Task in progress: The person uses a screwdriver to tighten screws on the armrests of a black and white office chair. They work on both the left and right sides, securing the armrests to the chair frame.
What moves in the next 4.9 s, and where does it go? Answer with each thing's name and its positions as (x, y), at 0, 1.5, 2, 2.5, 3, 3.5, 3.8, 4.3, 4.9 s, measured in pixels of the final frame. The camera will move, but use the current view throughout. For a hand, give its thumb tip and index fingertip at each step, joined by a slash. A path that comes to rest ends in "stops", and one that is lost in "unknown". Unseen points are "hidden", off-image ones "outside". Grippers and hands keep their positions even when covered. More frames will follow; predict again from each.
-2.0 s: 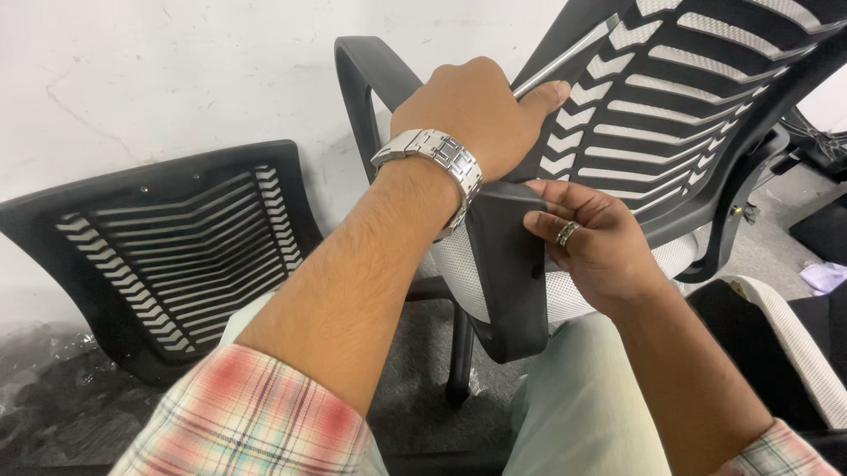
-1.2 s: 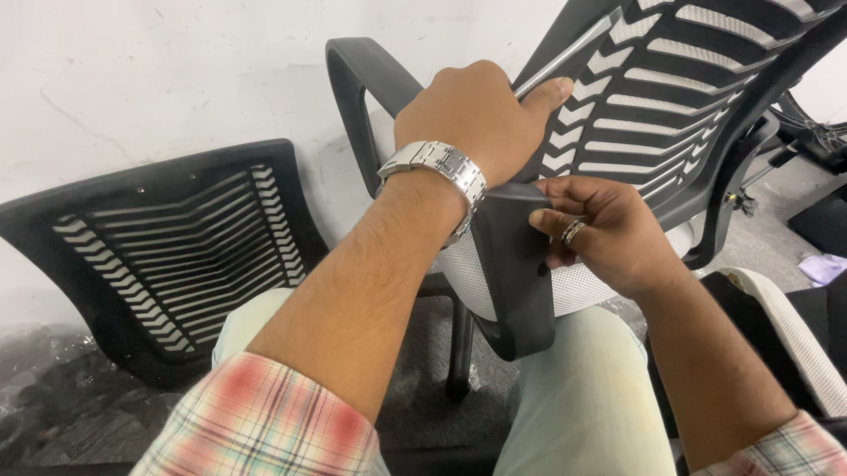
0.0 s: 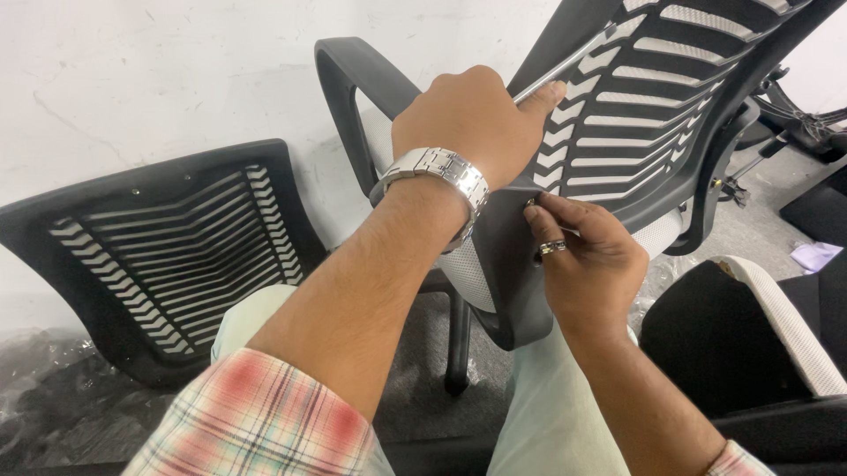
black-handled flathead screwdriver: (519, 97) (524, 106) (521, 101) (547, 202) (644, 266) (657, 285) (652, 295) (649, 299) (624, 330)
brass screw: (532, 201) (539, 208) (537, 208) (537, 208) (537, 208) (537, 208) (529, 218) stops
left hand: (559, 90)/(497, 143) (580, 97)/(501, 150) (580, 97)/(500, 151) (533, 97)/(592, 172) (549, 93)/(499, 84) (534, 146)/(483, 155) (536, 142)/(486, 154) (539, 147)/(482, 164) (536, 150)/(480, 161)
right hand: (534, 217)/(541, 207) (551, 212)/(538, 221) (582, 192)/(560, 217) (609, 250)/(544, 248) (686, 310)/(686, 301) (697, 326)/(711, 309) (688, 330)/(701, 317) (681, 337)/(701, 330) (688, 348)/(656, 373)

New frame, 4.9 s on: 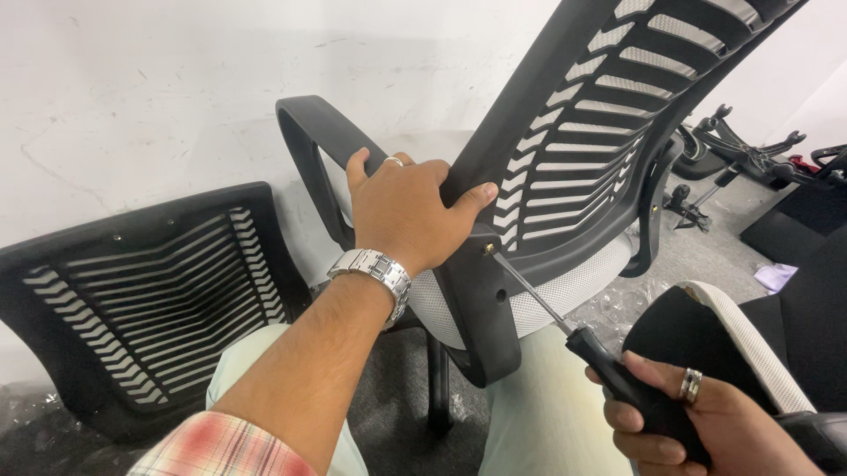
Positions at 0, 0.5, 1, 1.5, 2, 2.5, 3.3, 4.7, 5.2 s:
black-handled flathead screwdriver: (592, 352) (588, 342) (595, 330) (590, 332) (597, 328) (594, 329) (602, 339) (587, 347) (588, 345)
right hand: (649, 366)/(623, 392) (628, 369)/(626, 383) (627, 358)/(634, 361) (621, 354)/(627, 379) (609, 373)/(639, 371) (604, 345)/(625, 371) (613, 318)/(600, 361) (590, 338)/(597, 371) (578, 355)/(600, 370)

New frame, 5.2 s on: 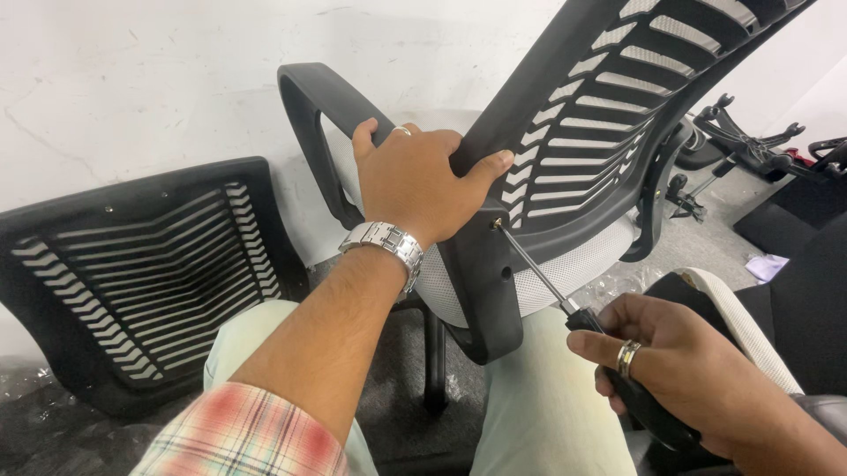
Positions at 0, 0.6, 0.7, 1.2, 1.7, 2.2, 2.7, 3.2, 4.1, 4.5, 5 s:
black-handled flathead screwdriver: (590, 329) (597, 328) (592, 330) (593, 313) (596, 308) (597, 329) (591, 326) (593, 321) (602, 312) (600, 315) (592, 318)
right hand: (579, 338)/(601, 354) (603, 300)/(579, 339) (596, 313)/(589, 347) (593, 333)/(599, 337) (604, 330)/(615, 355) (609, 297)/(573, 337) (588, 336)/(603, 344) (591, 330)/(604, 336) (581, 316)/(597, 333) (589, 298)/(595, 319) (582, 311)/(592, 335)

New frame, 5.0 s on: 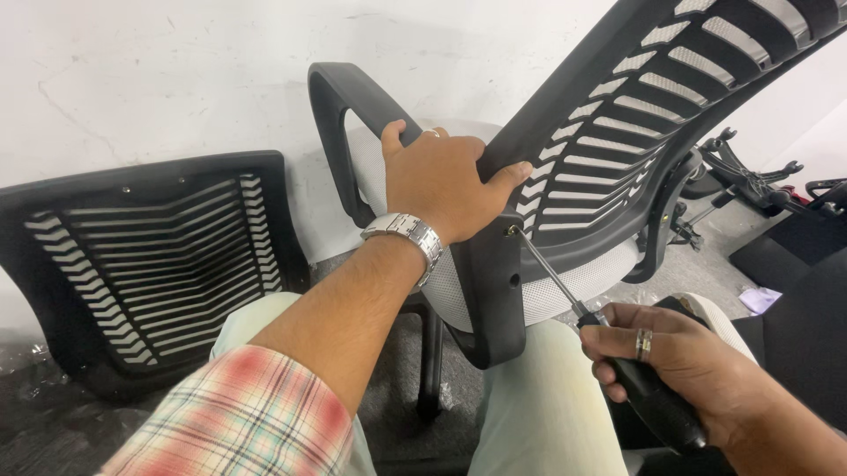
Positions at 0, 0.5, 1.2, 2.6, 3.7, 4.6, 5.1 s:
black-handled flathead screwdriver: (600, 332) (601, 324) (594, 330) (596, 323) (594, 330) (598, 330) (616, 312)
left hand: (526, 168)/(476, 178) (525, 168)/(473, 178) (523, 167)/(470, 179) (520, 166)/(468, 177) (525, 170)/(475, 183) (523, 167)/(470, 178) (513, 165)/(459, 178)
right hand: (590, 324)/(598, 349) (603, 330)/(605, 354) (586, 318)/(592, 349) (589, 328)/(592, 345) (597, 337)/(608, 370) (578, 322)/(591, 350) (615, 271)/(581, 305)

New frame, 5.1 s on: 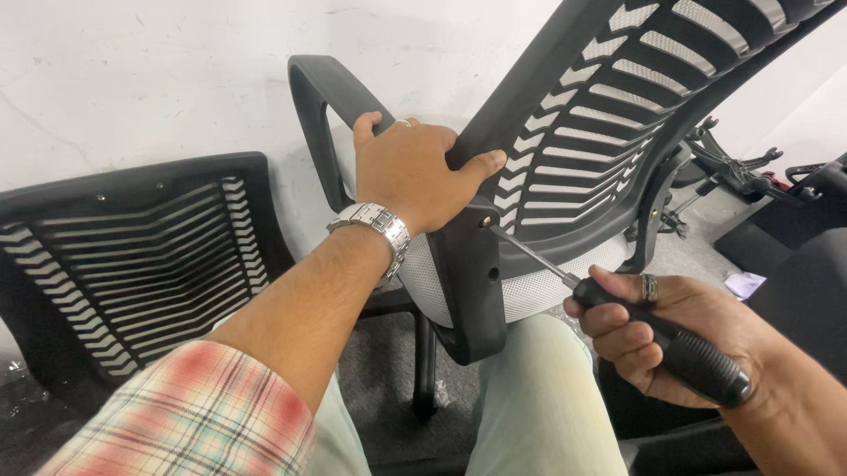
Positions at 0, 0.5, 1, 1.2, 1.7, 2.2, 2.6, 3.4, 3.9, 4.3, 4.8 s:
black-handled flathead screwdriver: (603, 303) (585, 317) (582, 306) (587, 303) (594, 315) stops
right hand: (602, 262)/(568, 296) (565, 322)/(594, 332) (571, 310)/(583, 331) (575, 308)/(587, 328) (604, 284)/(566, 316) (576, 297)/(579, 332) (575, 295)/(586, 327) (575, 311)/(574, 335) (579, 309)/(583, 325) (573, 294)/(576, 331) (593, 283)/(574, 314)

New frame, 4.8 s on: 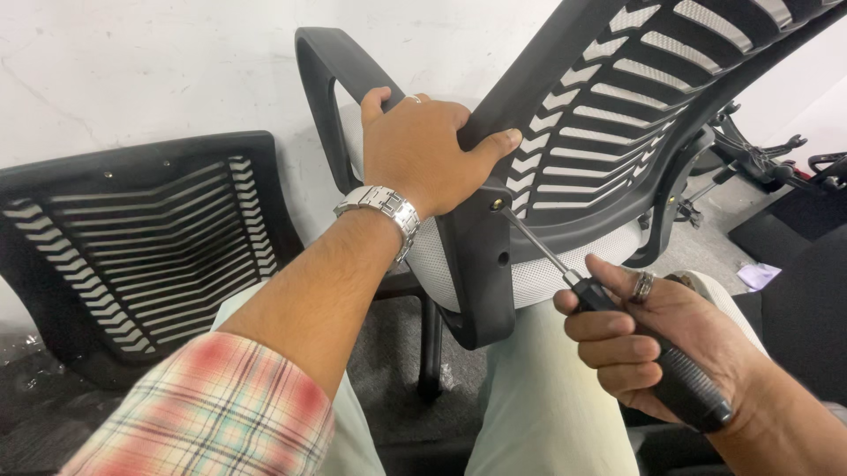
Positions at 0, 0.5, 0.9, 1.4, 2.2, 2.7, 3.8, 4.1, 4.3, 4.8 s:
black-handled flathead screwdriver: (602, 305) (599, 306) (594, 308) (600, 376) outside outside outside (645, 475) outside (652, 474)
brass screw: (496, 204) (499, 206) (497, 204) (523, 215) (569, 234) stops
left hand: (514, 139)/(458, 155) (518, 139)/(462, 148) (513, 136)/(456, 149) (533, 215)/(525, 208) (721, 428)/(713, 458) (695, 465)/outside (654, 454)/(656, 474) (669, 463)/outside outside (671, 462)/(673, 475)
right hand: (603, 269)/(584, 301) (586, 276)/(590, 318) (602, 277)/(574, 301) (615, 350)/(568, 355) (777, 452)/(701, 438) outside outside outside outside outside

